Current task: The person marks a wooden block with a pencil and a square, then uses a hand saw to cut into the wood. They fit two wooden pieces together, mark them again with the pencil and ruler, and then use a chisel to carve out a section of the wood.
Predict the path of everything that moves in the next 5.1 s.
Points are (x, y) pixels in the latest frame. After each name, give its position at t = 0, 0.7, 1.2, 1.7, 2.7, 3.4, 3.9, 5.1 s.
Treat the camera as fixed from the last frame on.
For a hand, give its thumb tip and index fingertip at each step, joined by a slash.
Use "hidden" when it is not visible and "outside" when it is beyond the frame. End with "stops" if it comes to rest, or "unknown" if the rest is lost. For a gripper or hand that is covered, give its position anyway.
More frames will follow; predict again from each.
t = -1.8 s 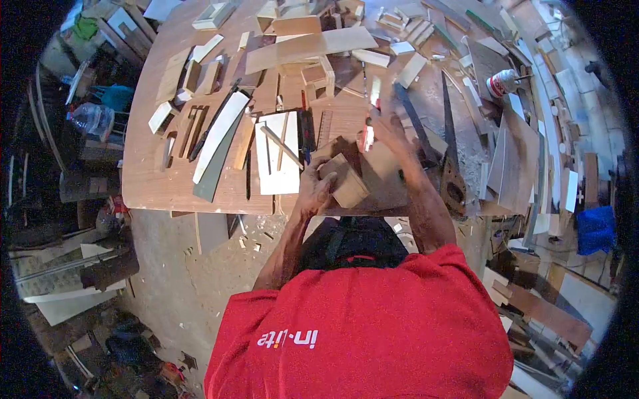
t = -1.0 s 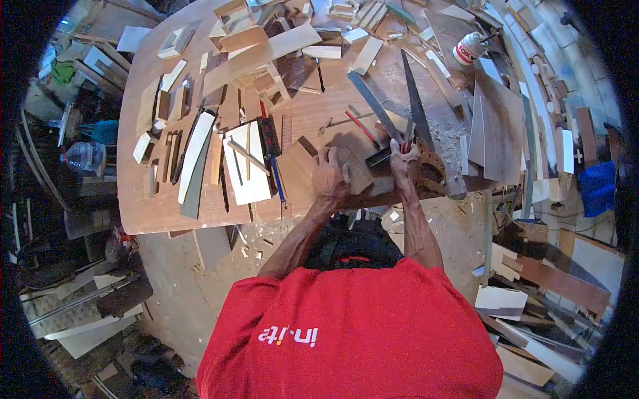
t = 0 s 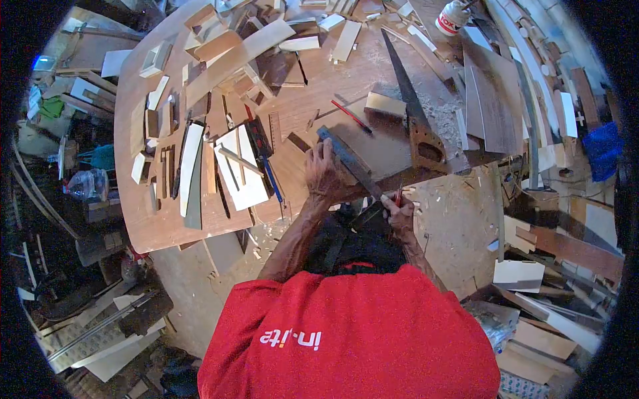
red utility knife: (398, 198) (396, 188) (395, 187) (390, 182) (386, 177) stops
steel try square: (352, 165) (351, 158) (352, 156) (348, 150) (340, 144) (341, 144) (340, 142) (346, 147)
right hand: (383, 197)/(383, 200) (382, 189)/(385, 195) (381, 187)/(384, 197) (380, 180)/(384, 196) (372, 175)/(377, 192) stops

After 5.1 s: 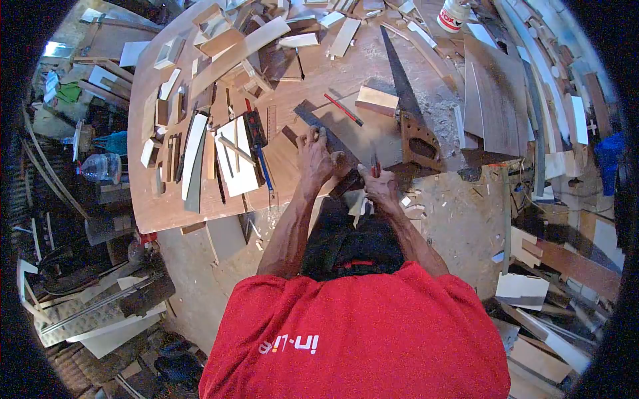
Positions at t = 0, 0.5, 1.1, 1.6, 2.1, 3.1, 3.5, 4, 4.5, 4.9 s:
red utility knife: (375, 168) (350, 142) (341, 138) (339, 138) (343, 143) (361, 162) (366, 168) (379, 172) (343, 139) (340, 137)
steel try square: (330, 138) (323, 131) (319, 128) (318, 127) (319, 128) (325, 134) (326, 134) (328, 135) (320, 130) (319, 130)
right hand: (362, 167)/(369, 184) (351, 158)/(357, 151) (347, 149)/(352, 144) (344, 148)/(350, 144) (344, 152)/(351, 149) (363, 167)/(368, 167) (371, 174)/(374, 171) (381, 183)/(387, 178) (346, 148)/(352, 145) (341, 145)/(349, 141)

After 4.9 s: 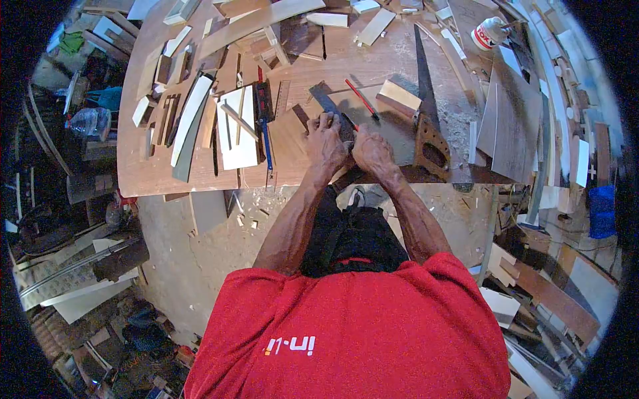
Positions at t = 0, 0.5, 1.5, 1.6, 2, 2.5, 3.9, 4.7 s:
red utility knife: (355, 128) (354, 128) (357, 129) (357, 128) (354, 127) (366, 148) (380, 156) (417, 162)
steel try square: (334, 116) (334, 114) (334, 114) (334, 114) (333, 114) (335, 114) (341, 124) (372, 117)
left hand: (349, 142)/(338, 118) (348, 143)/(337, 118) (348, 144)/(336, 118) (349, 144)/(336, 117) (345, 141)/(337, 119) (350, 145)/(337, 116) (352, 146)/(337, 115) (344, 139)/(322, 111)
right hand: (356, 136)/(363, 133) (357, 137)/(363, 136) (358, 138)/(363, 134) (357, 137)/(362, 134) (356, 137)/(361, 133) (367, 161)/(373, 154) (363, 167)/(382, 157) (398, 159)/(403, 164)

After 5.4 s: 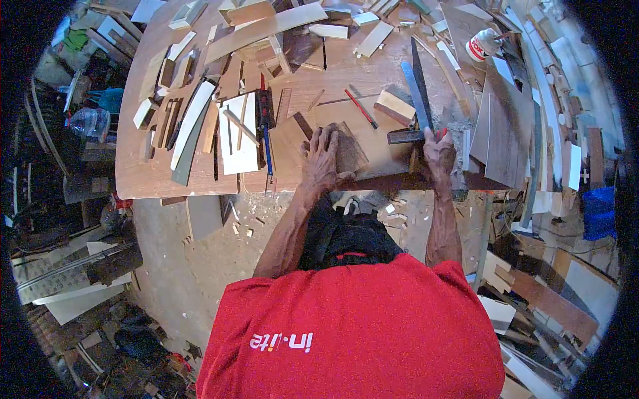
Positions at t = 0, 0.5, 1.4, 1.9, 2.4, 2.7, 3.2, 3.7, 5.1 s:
red utility knife: (441, 135) (360, 140) (355, 137) (355, 137) (353, 137) (357, 145) (366, 155) (375, 167) (375, 169)
right hand: (427, 128)/(436, 135) (359, 155)/(364, 148) (357, 152)/(362, 139) (354, 150)/(361, 137) (356, 149)/(362, 139) (361, 153)/(363, 149) (368, 164)/(371, 162) (380, 179)/(382, 175) (377, 184)/(380, 175)

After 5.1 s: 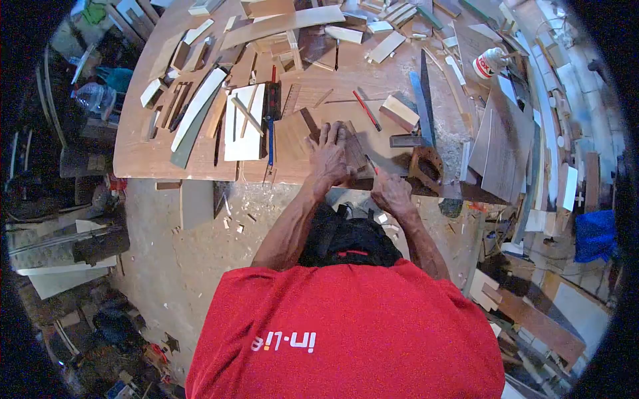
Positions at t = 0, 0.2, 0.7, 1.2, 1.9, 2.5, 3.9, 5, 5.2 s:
small plywood panel: (350, 150) (350, 145) (352, 147) (347, 144) (341, 148) (341, 148) (323, 145) (335, 155) (334, 155)
red utility knife: (375, 170) (390, 167) (383, 133) (382, 134) (356, 134) (354, 134) (373, 158) (362, 169) (356, 168)
left hand: (352, 171)/(343, 129) (353, 170)/(342, 124) (364, 175)/(348, 121) (351, 169)/(340, 120) (344, 171)/(340, 131) (341, 171)/(341, 130) (318, 146)/(318, 143) (332, 154)/(335, 149) (331, 155)/(334, 150)
right hand: (376, 184)/(379, 176) (382, 171)/(385, 172) (370, 135)/(375, 147) (371, 133)/(376, 142) (357, 144)/(361, 139) (354, 142)/(360, 142) (355, 167)/(360, 158) (351, 181)/(357, 172) (348, 183)/(351, 174)

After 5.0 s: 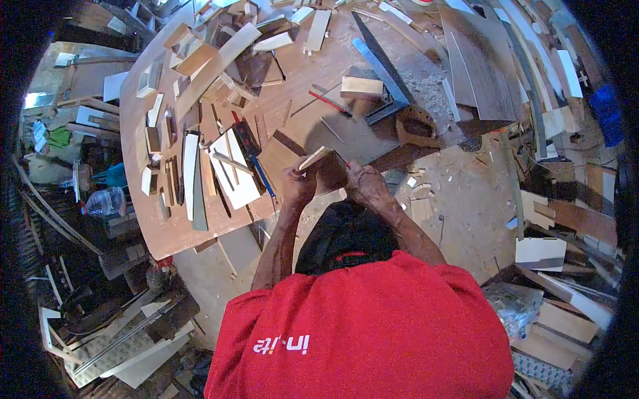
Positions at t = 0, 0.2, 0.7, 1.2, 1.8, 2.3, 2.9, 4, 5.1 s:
small plywood panel: (318, 164) (318, 163) (318, 164) (317, 161) (304, 151) (301, 160) (279, 158) (289, 121) (293, 141)
red utility knife: (347, 165) (345, 164) (349, 164) (347, 158) (352, 149) (332, 133) (355, 142) (362, 141) (362, 141)
partly built plywood box: (279, 156) (279, 156) (279, 156) (279, 156) (279, 156) (279, 156) (283, 145) (286, 135) (302, 131)
left hand: (314, 164)/(315, 159) (315, 165)/(315, 159) (316, 163)/(315, 157) (315, 163)/(314, 158) (308, 159)/(312, 152) (297, 161)/(304, 157) (287, 169)/(265, 154) (242, 145)/(259, 128) (278, 131)/(276, 119)
right hand: (345, 179)/(347, 168) (346, 181)/(344, 170) (349, 173)/(353, 169) (346, 170)/(348, 164) (351, 162)/(355, 151) (341, 137)/(342, 122) (348, 138)/(350, 131) (311, 121)/(307, 110) (311, 108)/(313, 98)

